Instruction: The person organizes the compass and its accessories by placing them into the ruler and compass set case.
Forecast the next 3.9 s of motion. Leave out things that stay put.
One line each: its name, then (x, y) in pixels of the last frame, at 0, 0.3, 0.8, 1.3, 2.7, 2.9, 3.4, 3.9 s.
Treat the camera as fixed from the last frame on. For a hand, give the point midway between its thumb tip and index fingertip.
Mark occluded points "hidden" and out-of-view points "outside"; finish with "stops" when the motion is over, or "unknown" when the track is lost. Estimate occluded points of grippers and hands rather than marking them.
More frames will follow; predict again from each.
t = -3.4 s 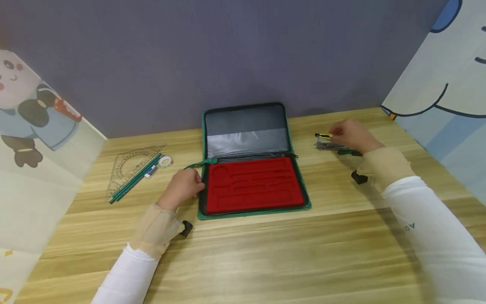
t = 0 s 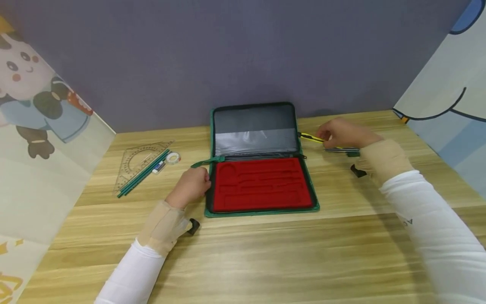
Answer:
yellow utility knife: (318, 139) (306, 142) (287, 152) (273, 161) (269, 165) stops
right hand: (325, 143) (314, 146) (294, 153) (278, 161) (275, 166) (275, 165) (276, 165) (294, 153)

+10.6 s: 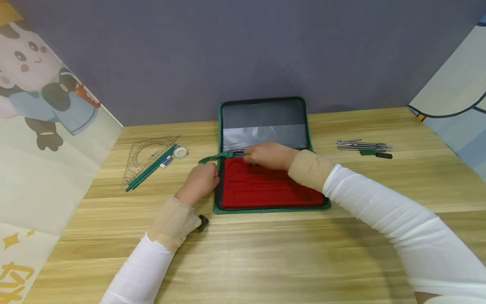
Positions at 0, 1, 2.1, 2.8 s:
right hand: (255, 163) (300, 145) (365, 142) (366, 145)

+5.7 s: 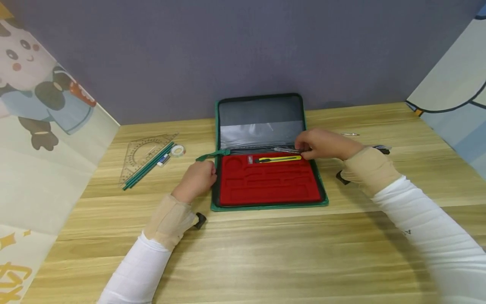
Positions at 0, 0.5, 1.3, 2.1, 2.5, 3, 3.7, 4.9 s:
silver drawing compass: (294, 151) (278, 163) (270, 167) stops
right hand: (304, 152) (286, 164) (278, 168) stops

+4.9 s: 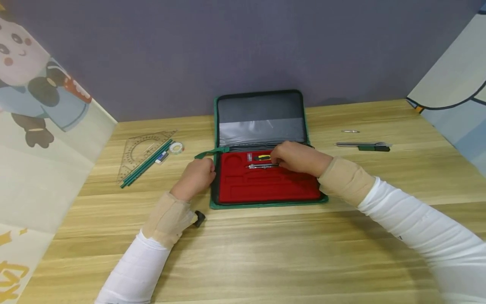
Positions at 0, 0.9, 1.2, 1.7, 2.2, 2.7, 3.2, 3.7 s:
right hand: (280, 166) (310, 153) (333, 145) (362, 143) (370, 146) stops

